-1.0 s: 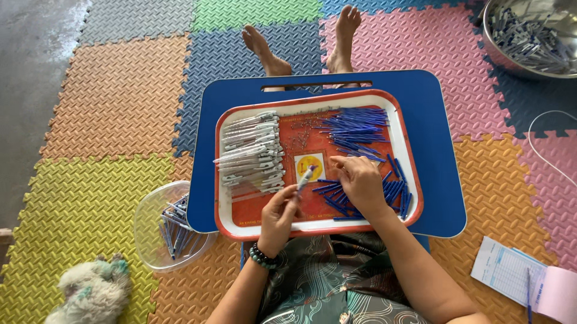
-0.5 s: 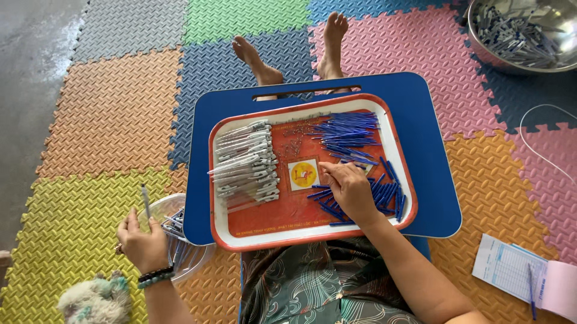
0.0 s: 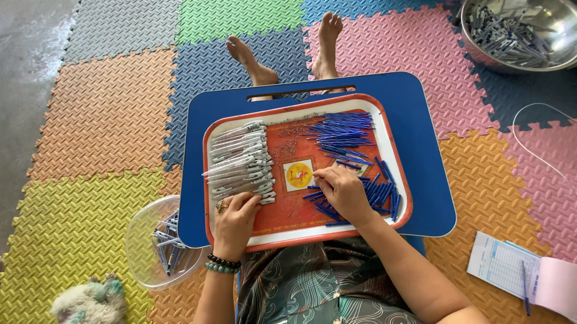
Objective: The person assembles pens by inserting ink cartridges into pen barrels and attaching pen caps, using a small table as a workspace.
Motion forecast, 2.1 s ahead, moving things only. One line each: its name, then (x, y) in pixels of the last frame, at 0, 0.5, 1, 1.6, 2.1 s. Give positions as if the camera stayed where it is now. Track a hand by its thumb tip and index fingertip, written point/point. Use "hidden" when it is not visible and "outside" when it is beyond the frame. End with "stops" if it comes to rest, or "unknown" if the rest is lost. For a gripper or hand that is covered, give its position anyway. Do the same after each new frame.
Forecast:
white pen barrel: hidden (263, 204) (301, 205) (300, 208) (293, 195)
left hand: (261, 206)/(261, 198) (261, 208)/(262, 202) (302, 211)/(303, 199) (301, 215)/(301, 201) (298, 207)/(300, 194)
right hand: (315, 179)/(314, 174) (317, 177)/(315, 172) (310, 197)/(308, 187) (306, 202)/(303, 194) (340, 165)/(338, 162)

